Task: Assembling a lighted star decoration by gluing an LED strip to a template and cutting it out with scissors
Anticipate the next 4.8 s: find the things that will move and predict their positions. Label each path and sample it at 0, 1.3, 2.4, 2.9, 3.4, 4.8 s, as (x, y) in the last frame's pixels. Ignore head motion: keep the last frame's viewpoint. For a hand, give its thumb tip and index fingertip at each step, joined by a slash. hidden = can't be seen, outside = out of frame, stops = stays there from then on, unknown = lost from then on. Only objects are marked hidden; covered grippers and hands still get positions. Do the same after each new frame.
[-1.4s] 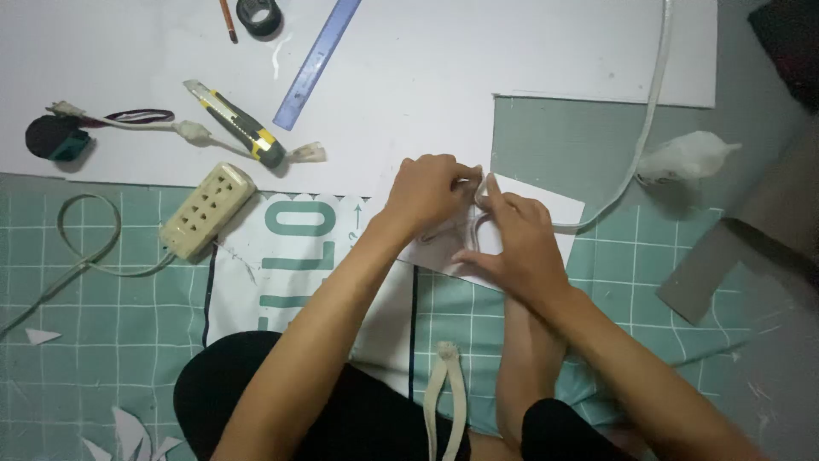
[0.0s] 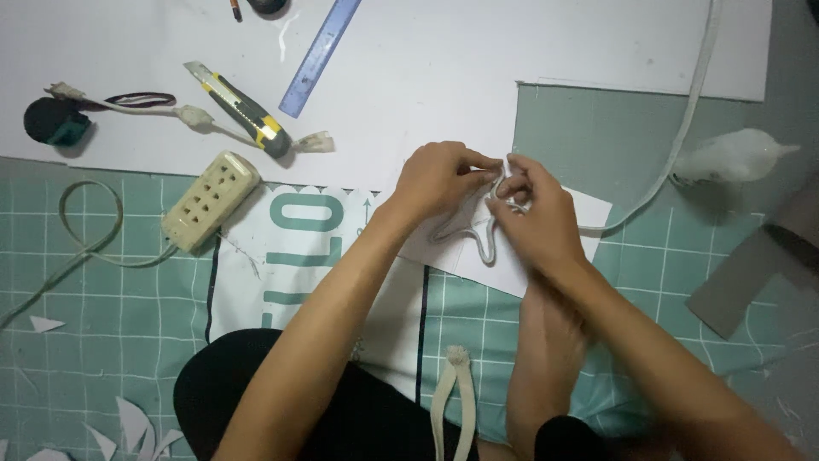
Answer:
left hand: (490, 180)/(494, 170) (480, 184)/(494, 174) (467, 204)/(481, 185) (459, 205)/(492, 174) (438, 224)/(487, 178) (463, 221)/(486, 178)
right hand: (491, 205)/(508, 162) (499, 210)/(499, 176) (494, 204)/(501, 166) (499, 206)/(495, 164) (503, 207)/(492, 147) (504, 205)/(518, 157)

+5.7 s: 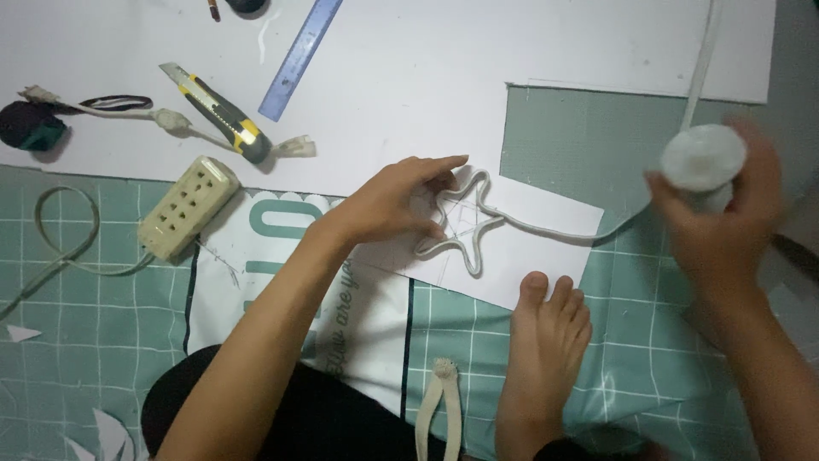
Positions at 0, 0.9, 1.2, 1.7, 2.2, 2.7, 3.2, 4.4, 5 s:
white glue bottle: (703, 164) (524, 221) (522, 221) (528, 223) (532, 222) (671, 169) (741, 162) stops
left hand: (437, 241)/(465, 160) (437, 240)/(468, 157) (440, 242)/(469, 160) (435, 239)/(463, 156) (435, 242)/(464, 155) (434, 241)/(462, 155) (438, 236)/(464, 157) (450, 228)/(483, 183) (453, 223)/(486, 185)
right hand: (653, 172)/(719, 125) (530, 246)/(520, 195) (529, 241)/(521, 192) (536, 249)/(525, 198) (542, 245)/(529, 197) (641, 195)/(716, 144) (708, 186)/(783, 174) (495, 216)/(484, 209) (491, 219)/(480, 206)

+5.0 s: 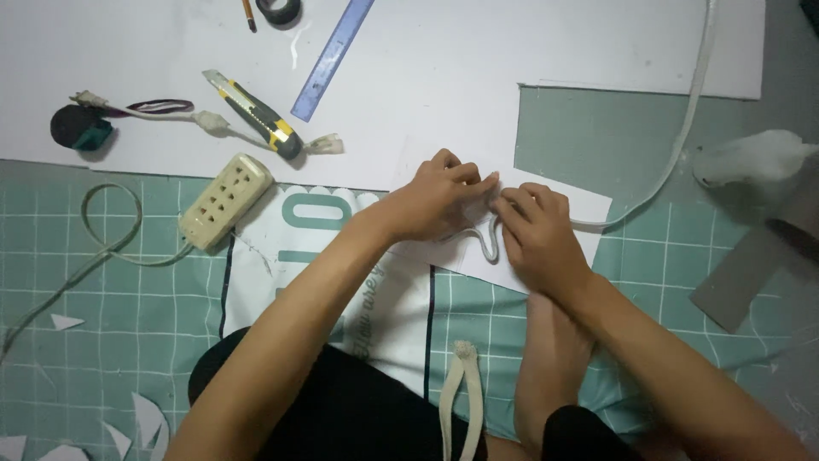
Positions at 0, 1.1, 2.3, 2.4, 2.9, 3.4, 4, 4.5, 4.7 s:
left hand: (462, 221)/(496, 184) (478, 210)/(485, 197) (476, 180)/(470, 187) (480, 178)/(470, 191) (476, 172)/(468, 189) (480, 188)/(487, 184) (477, 190)/(487, 183) (428, 226)/(489, 164) (436, 228)/(497, 172)
right hand: (501, 217)/(491, 204) (505, 219)/(492, 200) (503, 224)/(488, 213) (501, 225)/(488, 214) (529, 200)/(525, 192) (512, 211)/(512, 203) (499, 208)/(495, 203) (483, 232)/(495, 202) (483, 231)/(493, 205)

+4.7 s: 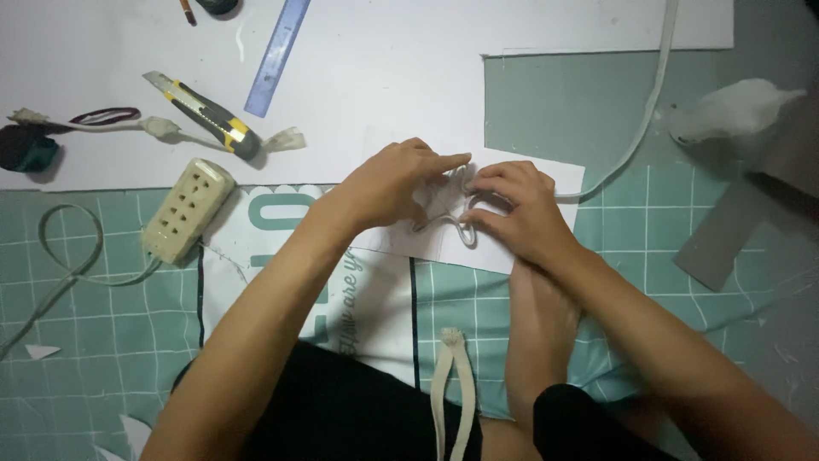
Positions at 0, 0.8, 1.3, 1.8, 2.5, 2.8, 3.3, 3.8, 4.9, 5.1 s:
left hand: (412, 222)/(466, 159) (419, 204)/(461, 166) (429, 194)/(458, 172) (437, 189)/(451, 182) (451, 196)/(457, 159) (456, 194)/(453, 157) (455, 196)/(451, 158) (453, 187)/(451, 157) (455, 180)/(447, 177) (454, 179)/(448, 181)
right hand: (458, 220)/(466, 193) (470, 210)/(473, 193) (472, 202)/(467, 186) (471, 199)/(469, 187) (472, 202)/(465, 185) (473, 199)/(466, 186) (523, 181)/(513, 172) (517, 183)/(509, 177) (522, 231)/(531, 236) (521, 212)/(511, 211)

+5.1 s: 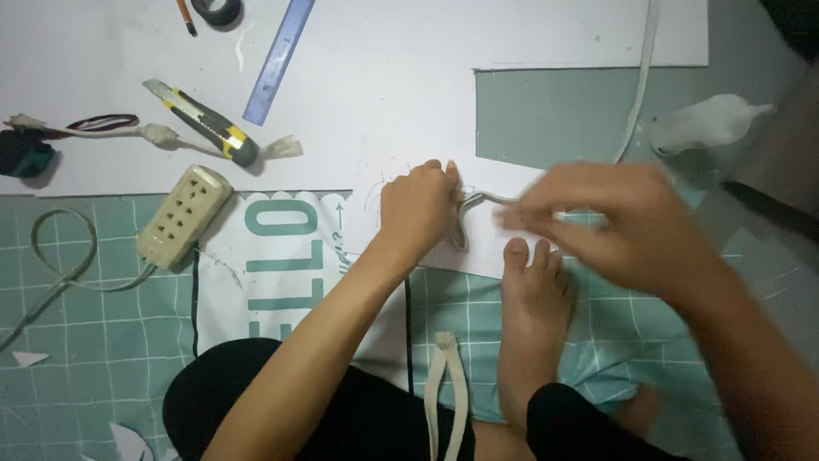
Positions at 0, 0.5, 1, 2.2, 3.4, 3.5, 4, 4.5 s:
left hand: (456, 188)/(450, 190) (447, 200)/(453, 176) (448, 192)/(452, 185) (438, 190)/(457, 170) (435, 192)/(447, 174) (434, 192)/(446, 174) (444, 180)/(437, 170) (439, 184)/(437, 167)
right hand: (524, 225)/(515, 224) (501, 206)/(496, 193) (499, 208)/(496, 195) (480, 206)/(480, 189) (486, 187)/(487, 186) (487, 186)/(488, 185) (491, 181)/(492, 180) (490, 178)/(487, 176)

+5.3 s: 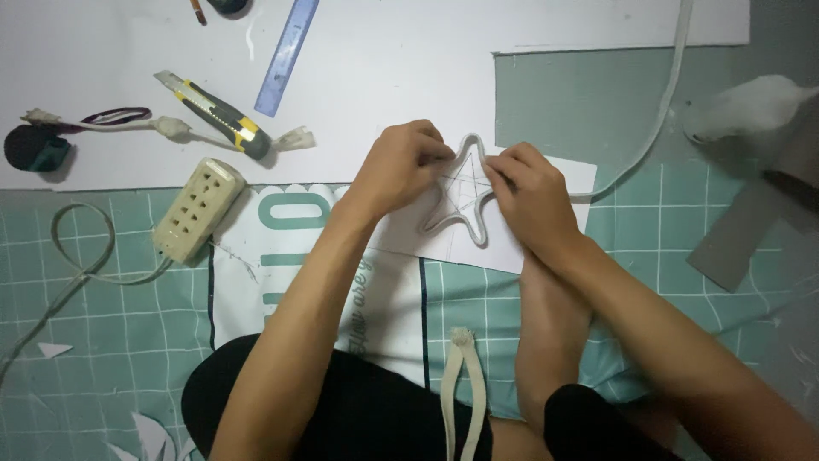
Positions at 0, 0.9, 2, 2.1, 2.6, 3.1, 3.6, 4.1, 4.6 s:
white glue bottle: (747, 109) (747, 109) (747, 109) (747, 109) (744, 100) (538, 165) (515, 177) (512, 176) (524, 165)
left hand: (438, 172)/(455, 159) (438, 169)/(448, 147) (431, 162)/(441, 137) (434, 162)/(444, 140) (434, 159)/(439, 143) (432, 163)/(432, 142) (436, 166)/(435, 143) stops
right hand: (486, 170)/(485, 168) (493, 158)/(495, 162) (780, 159)/(795, 153) (723, 145)/outside (689, 116)/(753, 88) (518, 198)/(529, 127) (509, 204)/(499, 144) (510, 203)/(499, 141) (502, 192)/(526, 119)

